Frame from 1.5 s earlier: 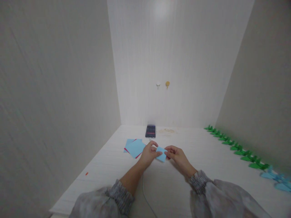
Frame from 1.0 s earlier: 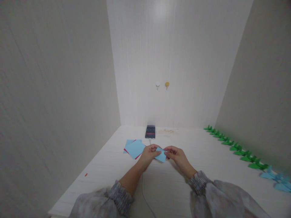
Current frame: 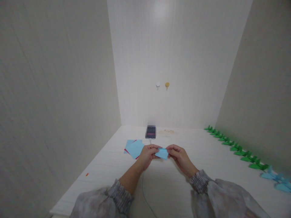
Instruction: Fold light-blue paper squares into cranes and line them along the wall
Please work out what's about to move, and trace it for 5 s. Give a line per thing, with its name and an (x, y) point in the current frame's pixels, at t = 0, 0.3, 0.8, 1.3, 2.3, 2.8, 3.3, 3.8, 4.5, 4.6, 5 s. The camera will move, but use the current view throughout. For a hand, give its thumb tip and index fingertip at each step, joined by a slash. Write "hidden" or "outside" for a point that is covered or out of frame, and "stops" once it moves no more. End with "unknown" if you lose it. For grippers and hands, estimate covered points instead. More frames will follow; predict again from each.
left hand: (159, 151)/(161, 149) (159, 150)/(159, 149) (161, 153)/(162, 152) (163, 152)/(161, 153) (165, 157)/(162, 152) (165, 156)/(162, 152) (163, 154)/(162, 149) stops
right hand: (168, 151)/(167, 150) (167, 152)/(166, 151) (167, 153)/(167, 154) (167, 153)/(167, 154) (169, 151)/(168, 151) (168, 151)/(167, 151) (168, 153)/(167, 152) (167, 152)/(167, 152) (166, 154)/(165, 154) (166, 153)/(165, 153) (165, 152)/(166, 158)

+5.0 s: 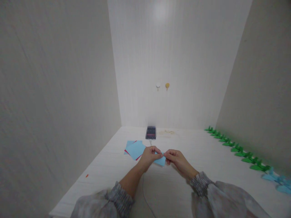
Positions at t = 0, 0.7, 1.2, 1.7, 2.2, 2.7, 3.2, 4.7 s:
left hand: (164, 155)/(161, 154) (163, 155)/(161, 154) (163, 156)/(161, 155) (164, 156)/(159, 152) (163, 158)/(157, 150) (162, 157)/(157, 148) (159, 152)/(155, 146) (163, 156)/(158, 147)

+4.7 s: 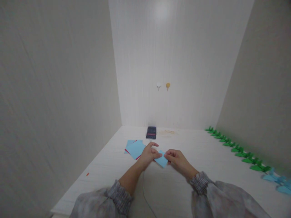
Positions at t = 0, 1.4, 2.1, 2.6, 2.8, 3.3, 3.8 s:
folded light-blue paper: (162, 159) (160, 157) (161, 158) (163, 156) (161, 152) (164, 154) (164, 153)
left hand: (163, 155)/(158, 147) (160, 154)/(154, 147) (159, 153)/(155, 147) (164, 156)/(160, 151) (162, 151)/(158, 148) (163, 152)/(161, 152) (162, 149)/(160, 152)
right hand: (164, 155)/(166, 159) (166, 153)/(167, 159) (166, 153)/(168, 159) (167, 151)/(166, 152) (166, 152)/(167, 149) (166, 153)/(168, 152) (166, 153)/(169, 148)

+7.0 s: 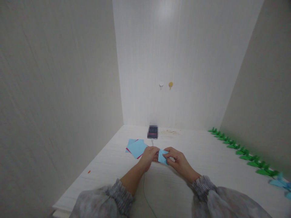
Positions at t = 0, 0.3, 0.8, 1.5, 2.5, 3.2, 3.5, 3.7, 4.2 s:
folded light-blue paper: (163, 157) (163, 157) (163, 154) (164, 153) (164, 153) (163, 155) (163, 155) (163, 155) (160, 152)
left hand: (162, 148)/(160, 155) (162, 149)/(161, 154) (162, 147)/(161, 151) (162, 148)/(161, 149) (163, 149)/(159, 146) (164, 152)/(159, 147) (165, 152)/(160, 148) (164, 152)/(160, 147) (160, 148)/(155, 144)
right hand: (166, 159)/(162, 159) (167, 158)/(162, 158) (166, 155)/(163, 153) (166, 154)/(162, 150) (168, 150)/(167, 146) (167, 152)/(168, 148) (167, 152)/(167, 148) (166, 152)/(167, 148) (168, 150)/(169, 145)

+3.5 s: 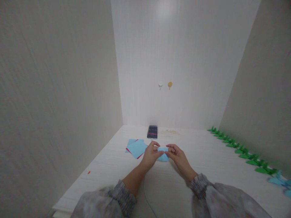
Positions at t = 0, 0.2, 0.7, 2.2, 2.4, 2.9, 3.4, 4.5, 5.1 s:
folded light-blue paper: (163, 154) (163, 154) (159, 151) (167, 156) (166, 157) stops
left hand: (164, 152)/(160, 147) (164, 151)/(159, 147) (160, 147)/(155, 144) (163, 157)/(161, 150) (163, 155)/(160, 150) (163, 158)/(159, 149) (162, 160)/(159, 151) (164, 164)/(161, 153) (164, 163)/(160, 153)
right hand: (166, 152)/(167, 147) (166, 152)/(166, 147) (168, 149)/(168, 145) (167, 152)/(169, 156) (167, 152)/(168, 157) (166, 153)/(166, 156) (166, 153)/(166, 156) (165, 156)/(165, 158) (164, 158)/(164, 155)

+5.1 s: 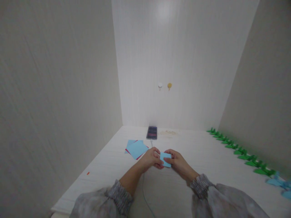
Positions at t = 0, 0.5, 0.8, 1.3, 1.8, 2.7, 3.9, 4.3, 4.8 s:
folded light-blue paper: (165, 160) (166, 160) (167, 163) (165, 158) (165, 157) (166, 156) (166, 159) (161, 155) (162, 159)
left hand: (164, 164)/(160, 154) (164, 165)/(160, 154) (165, 167)/(161, 154) (163, 162)/(158, 152) (164, 162)/(159, 152) (165, 159)/(159, 149) (164, 156)/(159, 148) (162, 154)/(161, 147) (164, 158)/(161, 153)
right hand: (164, 159)/(164, 156) (165, 155)/(166, 156) (165, 154)/(167, 161) (165, 155)/(166, 161) (167, 154)/(166, 158) (167, 152)/(166, 156) (166, 155)/(167, 159) (165, 157)/(165, 151) (165, 161)/(166, 159)

